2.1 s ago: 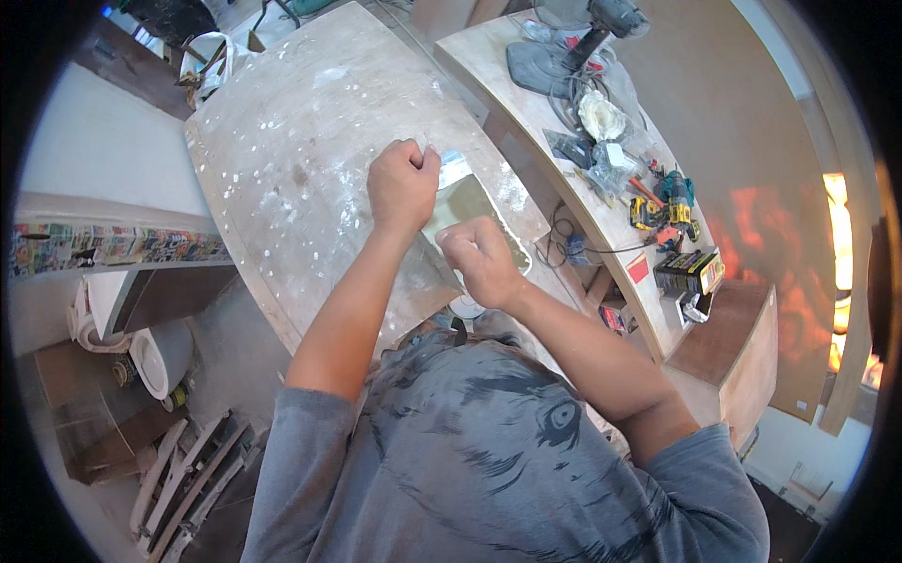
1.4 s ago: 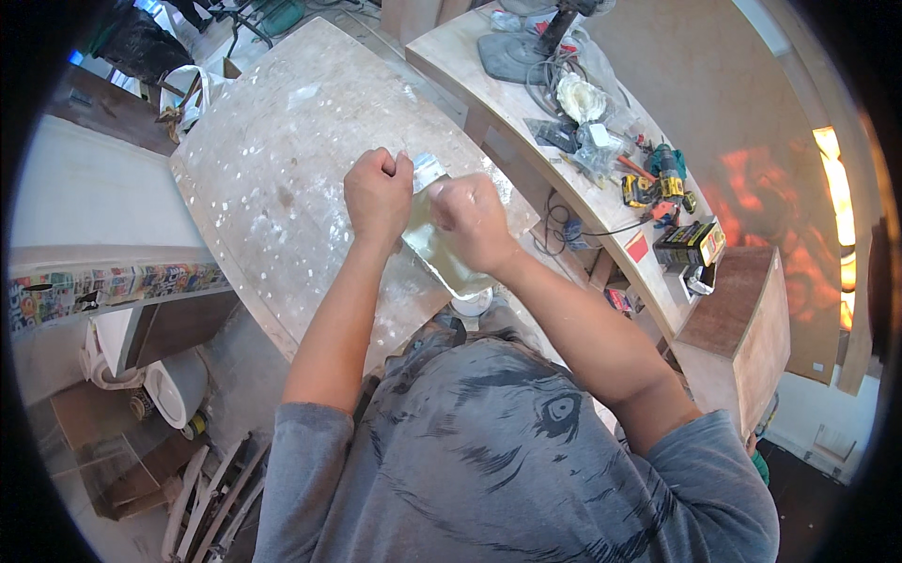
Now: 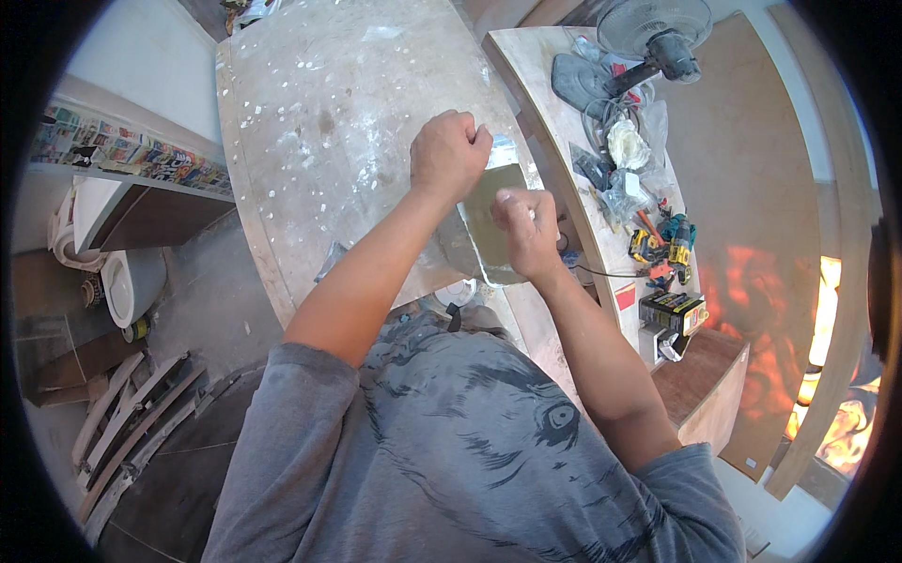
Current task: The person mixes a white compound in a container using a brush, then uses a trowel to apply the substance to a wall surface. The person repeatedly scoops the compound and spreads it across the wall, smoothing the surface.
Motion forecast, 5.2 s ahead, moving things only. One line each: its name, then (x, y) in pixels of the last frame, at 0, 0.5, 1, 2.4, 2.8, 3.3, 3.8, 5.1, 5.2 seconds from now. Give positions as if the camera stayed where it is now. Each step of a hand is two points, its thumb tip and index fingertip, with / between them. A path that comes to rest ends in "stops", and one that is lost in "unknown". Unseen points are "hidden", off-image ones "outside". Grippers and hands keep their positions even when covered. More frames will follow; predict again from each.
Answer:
wooden stirring stick: (527, 214) (531, 194) (530, 202) hidden hidden hidden (506, 253) hidden hidden
right hand: (506, 192)/(510, 227) (507, 174)/(497, 205) (503, 184)/(499, 207) (521, 185)/(513, 215) (513, 196)/(512, 233) (516, 190)/(515, 204) (522, 198)/(520, 236) (540, 148)/(526, 184) (513, 158)/(502, 194)

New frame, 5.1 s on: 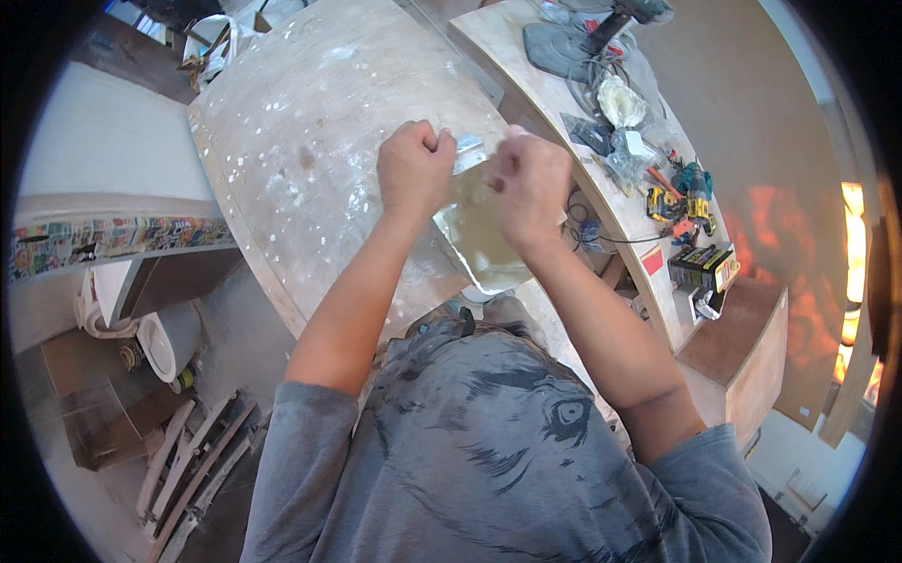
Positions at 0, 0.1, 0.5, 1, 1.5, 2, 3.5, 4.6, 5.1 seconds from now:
cut-open plastic container of compound: (478, 222) (470, 236) (467, 234) (478, 220) (457, 228) (453, 229) (461, 223) (471, 221) (480, 222)
wooden stirring stick: hidden hidden hidden (474, 205) (508, 169) hidden hidden hidden (492, 209)
right hand: (504, 142)/(502, 182) (479, 158)/(480, 197) (465, 172)/(466, 194) (454, 179)/(460, 212) (477, 164)/(476, 199) (474, 163)/(465, 186) (469, 183)/(473, 208) (474, 193)/(480, 211) (489, 173)/(495, 205)

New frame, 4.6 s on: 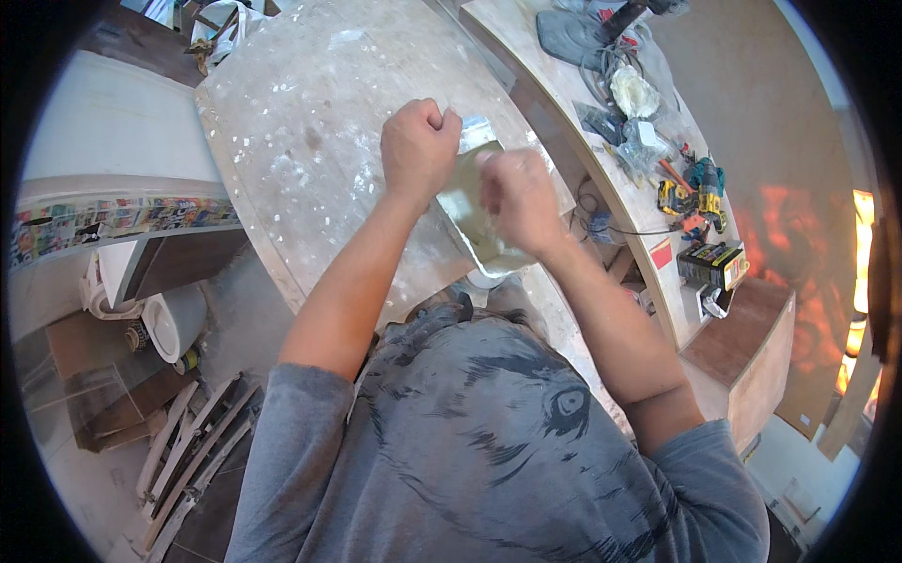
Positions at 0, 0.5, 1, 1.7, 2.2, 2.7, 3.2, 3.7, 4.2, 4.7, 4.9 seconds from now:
wooden stirring stick: hidden (496, 191) hidden hidden hidden (491, 200) hidden hidden hidden (512, 156) (508, 160)
right hand: (478, 174)/(485, 194) (494, 154)/(500, 187) (481, 170)/(487, 197) (481, 162)/(491, 199) (483, 183)/(499, 217) (490, 165)/(497, 202) (477, 177)/(488, 207) (476, 183)/(487, 211) (466, 175)/(479, 200) (480, 145)/(481, 176) (480, 173)/(492, 211)

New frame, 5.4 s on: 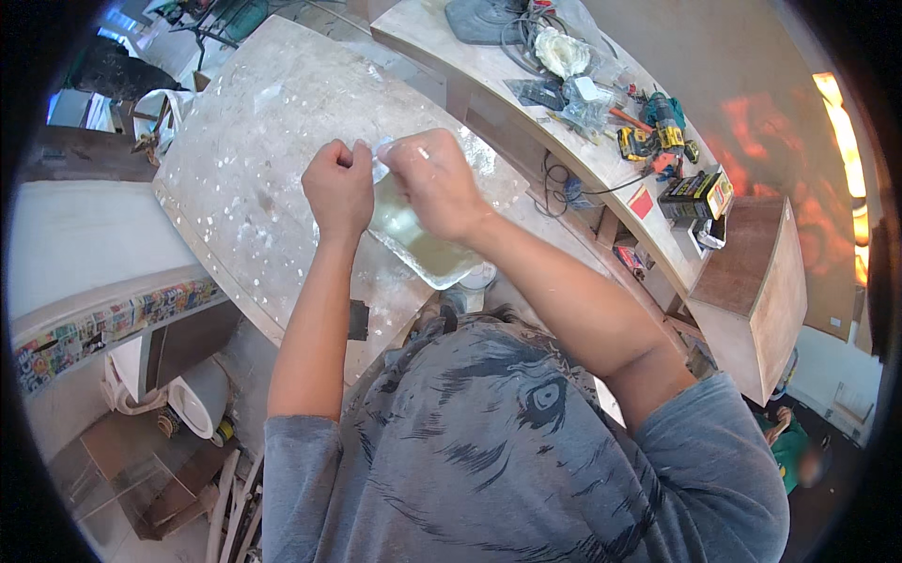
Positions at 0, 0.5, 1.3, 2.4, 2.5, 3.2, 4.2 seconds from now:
cut-open plastic container of compound: (416, 228) (428, 227) (402, 236) (384, 234) (383, 234) (372, 236) (369, 248)
wooden stirring stick: (413, 183) hidden hidden (422, 199) (422, 199) (421, 203) (427, 183)
right hand: (387, 163)/(403, 189) (379, 171)/(388, 195) (384, 190)/(398, 218) (392, 192)/(415, 210) (395, 193)/(418, 211) (390, 199)/(409, 219) (391, 180)/(404, 205)

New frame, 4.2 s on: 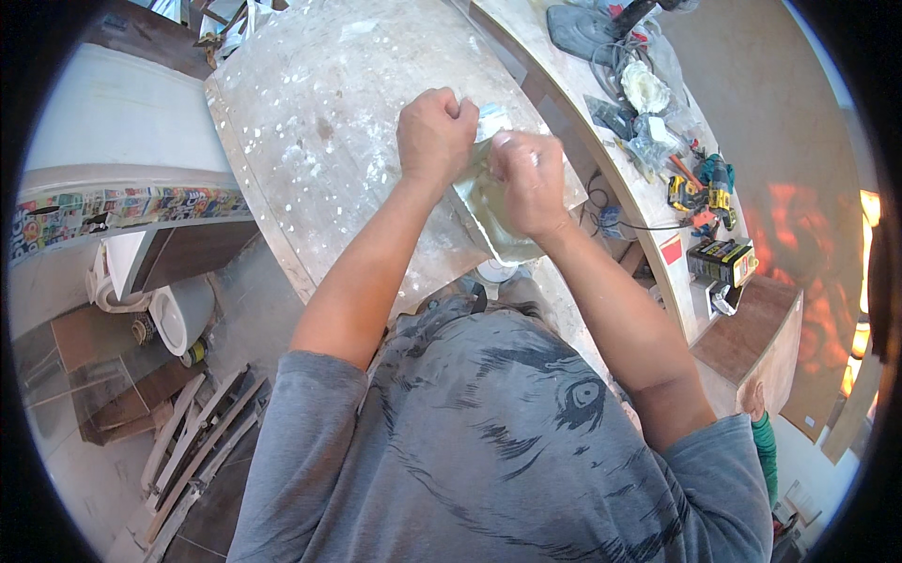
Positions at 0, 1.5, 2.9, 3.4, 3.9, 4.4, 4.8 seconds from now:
wooden stirring stick: (528, 160) hidden (506, 166) (532, 193) (554, 206) (500, 191) (527, 192)
dark flat scraper blades: (397, 278) (397, 278) (397, 278) (397, 278) (377, 271) (373, 264) (375, 278)
left hand: (471, 106)/(454, 129) (470, 105)/(451, 127) (461, 106)/(442, 130) (464, 103)/(445, 127) (368, 255)/(332, 236) (392, 282)/(348, 255) (381, 287)/(355, 272)
right hand: (499, 146)/(496, 174) (493, 127)/(494, 165) (501, 127)/(507, 164) (576, 139)/(580, 191) (658, 181)/(643, 246) (505, 155)/(509, 187) (577, 234)/(577, 202)

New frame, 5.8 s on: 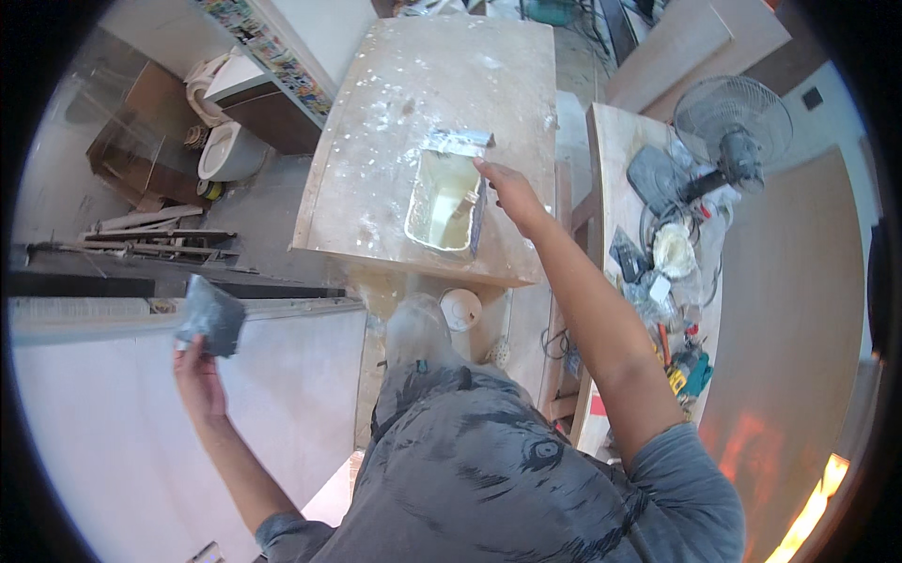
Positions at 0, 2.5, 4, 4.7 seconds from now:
cut-open plastic container of compound: (448, 194) (478, 31) stops
dark flat scraper blades: (211, 317) hidden (103, 262) hidden
right hand: (478, 162)/(477, 167) (577, 118)/(577, 134) (345, 51)/(384, 60) unknown

